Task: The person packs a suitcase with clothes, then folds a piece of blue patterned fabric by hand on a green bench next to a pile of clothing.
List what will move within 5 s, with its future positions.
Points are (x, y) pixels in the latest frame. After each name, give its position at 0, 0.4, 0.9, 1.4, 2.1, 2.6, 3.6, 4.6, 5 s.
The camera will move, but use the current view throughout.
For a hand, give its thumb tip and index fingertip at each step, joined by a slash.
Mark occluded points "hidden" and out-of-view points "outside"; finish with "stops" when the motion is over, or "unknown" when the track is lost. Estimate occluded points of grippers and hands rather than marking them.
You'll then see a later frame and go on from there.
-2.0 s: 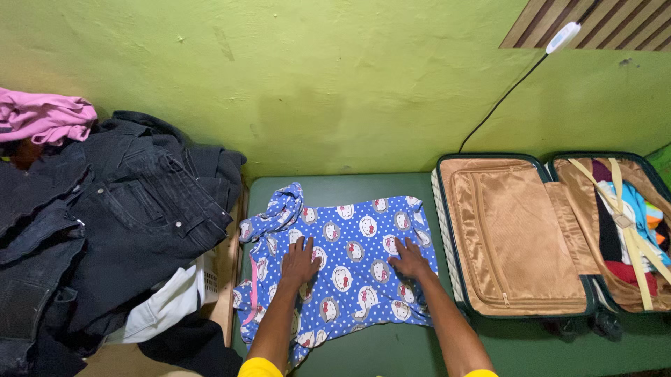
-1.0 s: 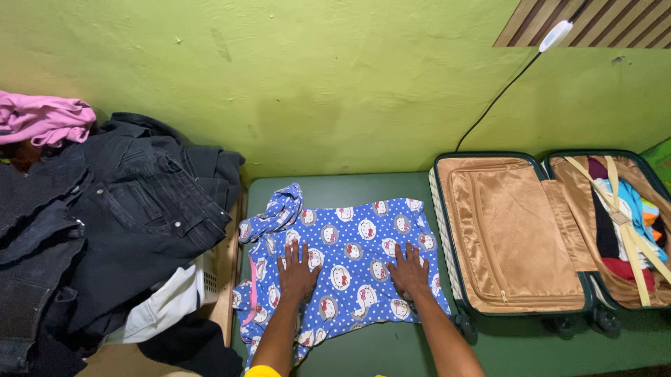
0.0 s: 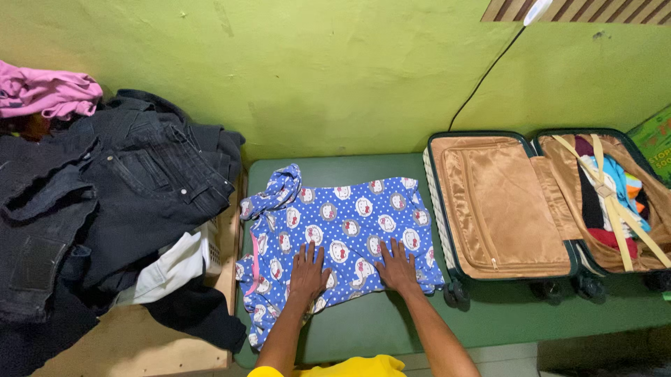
blue Hello Kitty patterned shirt: (335, 243) (335, 243) (337, 243) (332, 237) (331, 237) (335, 234) (337, 227) (336, 217) (340, 214)
left hand: (329, 270)/(320, 248) (333, 286)/(325, 264) (341, 312)/(335, 294) (320, 278)/(319, 273) (319, 284)/(314, 271) (306, 267)/(300, 259) (301, 256)/(297, 249) (278, 230)/(269, 222) (291, 231)/(272, 216)
right hand: (377, 264)/(384, 242) (378, 279)/(384, 255) (406, 298)/(402, 282) (419, 271)/(417, 267) (435, 276)/(432, 258) (452, 251)/(448, 234) (458, 219)/(456, 218) (462, 211)/(462, 199) (453, 211)/(459, 209)

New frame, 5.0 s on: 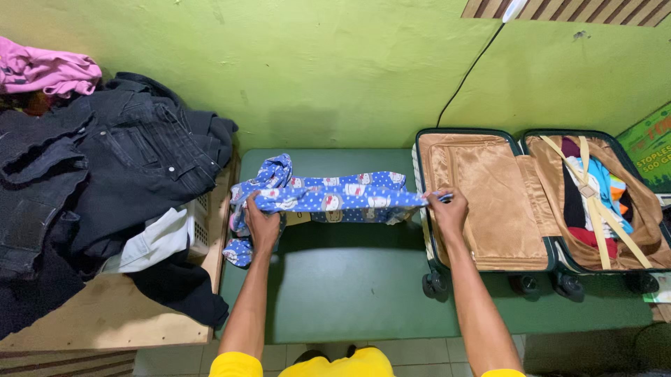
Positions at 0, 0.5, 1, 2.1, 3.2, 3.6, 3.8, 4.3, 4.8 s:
blue Hello Kitty patterned shirt: (327, 199) (326, 208) (326, 186) (324, 199) (322, 214) (323, 209) (320, 205) (317, 202) (317, 199)
left hand: (275, 207)/(257, 191) (273, 218)/(256, 211) (267, 165)/(267, 162) (274, 237)/(267, 224) (261, 240)/(259, 227) (256, 228)/(258, 224) (252, 221)/(251, 221) (264, 210)/(254, 205) (265, 206)/(256, 198)
right hand: (430, 195)/(436, 193) (408, 239)/(405, 243) (418, 176)/(421, 161) (406, 234)/(406, 233) (404, 255)/(404, 250) (406, 241)/(407, 237) (410, 229)/(411, 224) (417, 227)/(416, 222) (407, 224)/(403, 211)

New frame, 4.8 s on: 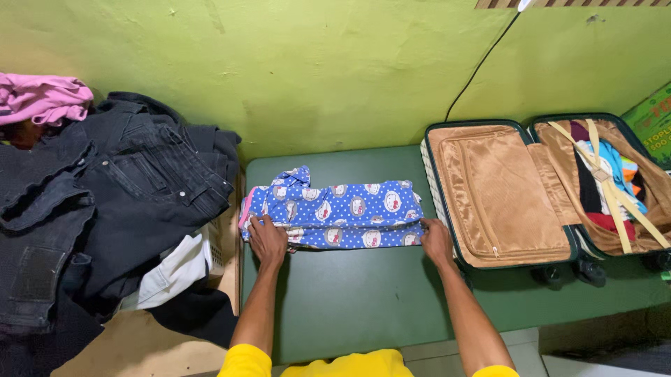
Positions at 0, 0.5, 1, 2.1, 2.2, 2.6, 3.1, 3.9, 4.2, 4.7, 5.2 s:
blue Hello Kitty patterned shirt: (332, 215) (334, 212) (332, 213) (335, 214) (334, 214) (336, 215) (338, 213) (335, 214) (335, 220) (342, 231) (341, 231)
left hand: (278, 227)/(267, 219) (283, 234)/(279, 210) (283, 240)/(270, 230) (260, 231)/(245, 229) (256, 229)/(245, 229) (251, 191)/(247, 196) (290, 184)/(285, 180) (280, 238)/(271, 222) (279, 249)/(278, 241) (288, 253)/(281, 255) (273, 252)/(263, 236)
right hand: (429, 232)/(423, 218) (408, 242)/(408, 223) (372, 245)/(373, 228) (385, 243)/(377, 234) (387, 246)/(377, 233) (390, 250)/(381, 237) (391, 249)/(382, 235) (384, 249)/(378, 238) (390, 251)/(389, 243) (403, 258)/(403, 252) (368, 257)/(366, 241)

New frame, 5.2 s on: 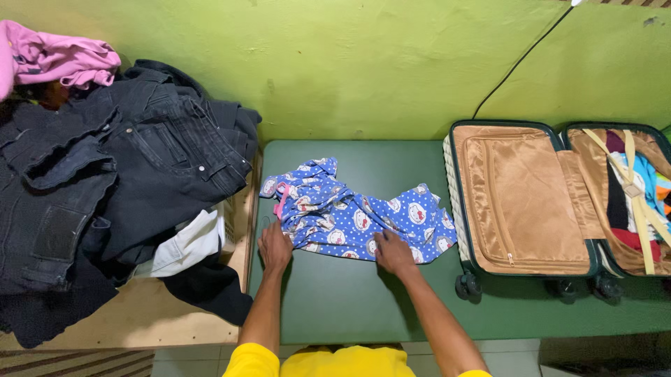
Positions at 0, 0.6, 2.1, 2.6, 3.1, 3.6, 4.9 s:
left hand: (285, 236)/(275, 219) (289, 232)/(285, 226) (272, 221)/(264, 227) (269, 229)/(273, 219) (289, 236)/(284, 229) (303, 252)/(300, 236) (330, 225)/(330, 212)
right hand: (378, 250)/(378, 234) (375, 257)/(374, 235) (379, 252)/(384, 238) (381, 254)/(383, 238) (383, 258)/(384, 240) (381, 259)/(384, 235) (388, 248)/(392, 246)

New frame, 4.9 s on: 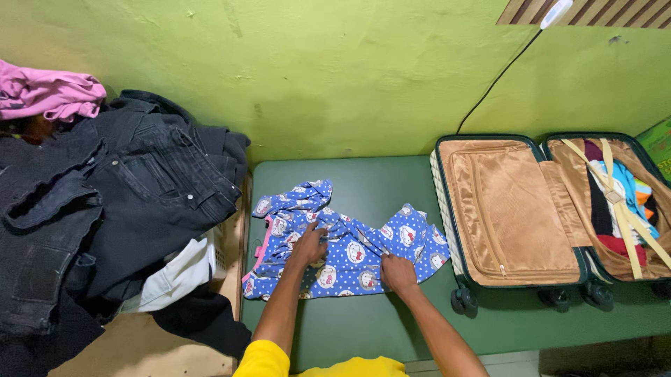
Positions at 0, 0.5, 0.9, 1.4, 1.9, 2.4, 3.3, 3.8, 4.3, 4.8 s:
blue Hello Kitty patterned shirt: (344, 252) (341, 248) (338, 245) (337, 246) (338, 243) (335, 241) (338, 246) (338, 248) (341, 251) (343, 251)
left hand: (325, 246)/(325, 232) (316, 200)/(317, 197) (311, 190)/(313, 185) (329, 215)/(318, 199) (292, 181)/(293, 180) (305, 186)/(300, 188) (306, 235)/(302, 228) (292, 215)/(304, 227) (288, 234)/(293, 232) (297, 244)/(293, 239)
right hand: (384, 265)/(388, 263) (345, 217)/(358, 199) (334, 176)/(328, 175) (326, 168)/(331, 165) (341, 162)/(346, 169) (353, 149)/(363, 143) (341, 185)/(331, 159) (381, 241)/(360, 225) (407, 224)/(410, 232) (419, 249)/(415, 240)

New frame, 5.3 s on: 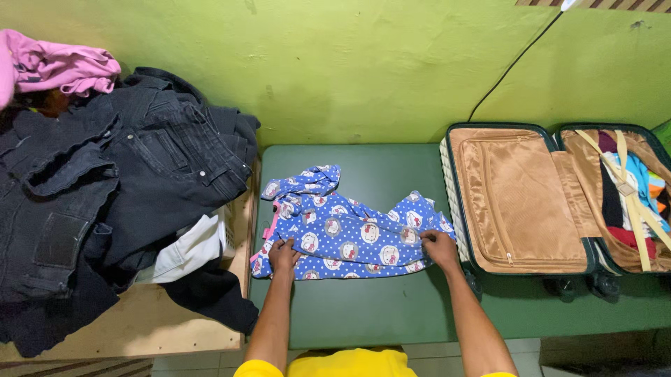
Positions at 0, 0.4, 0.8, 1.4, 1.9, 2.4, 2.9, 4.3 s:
left hand: (292, 238)/(287, 236) (283, 244)/(277, 247) (315, 244)/(312, 228) (324, 250)/(311, 231) (314, 247)/(301, 230) (321, 251)/(305, 229) (317, 245)/(304, 228) (310, 234)/(310, 214)
right hand: (424, 240)/(421, 234) (432, 235)/(427, 226) (407, 239)/(409, 226) (422, 250)/(419, 245) (428, 252)/(431, 252) (408, 260)/(415, 239) (404, 236)/(409, 231) (407, 237)/(413, 228)

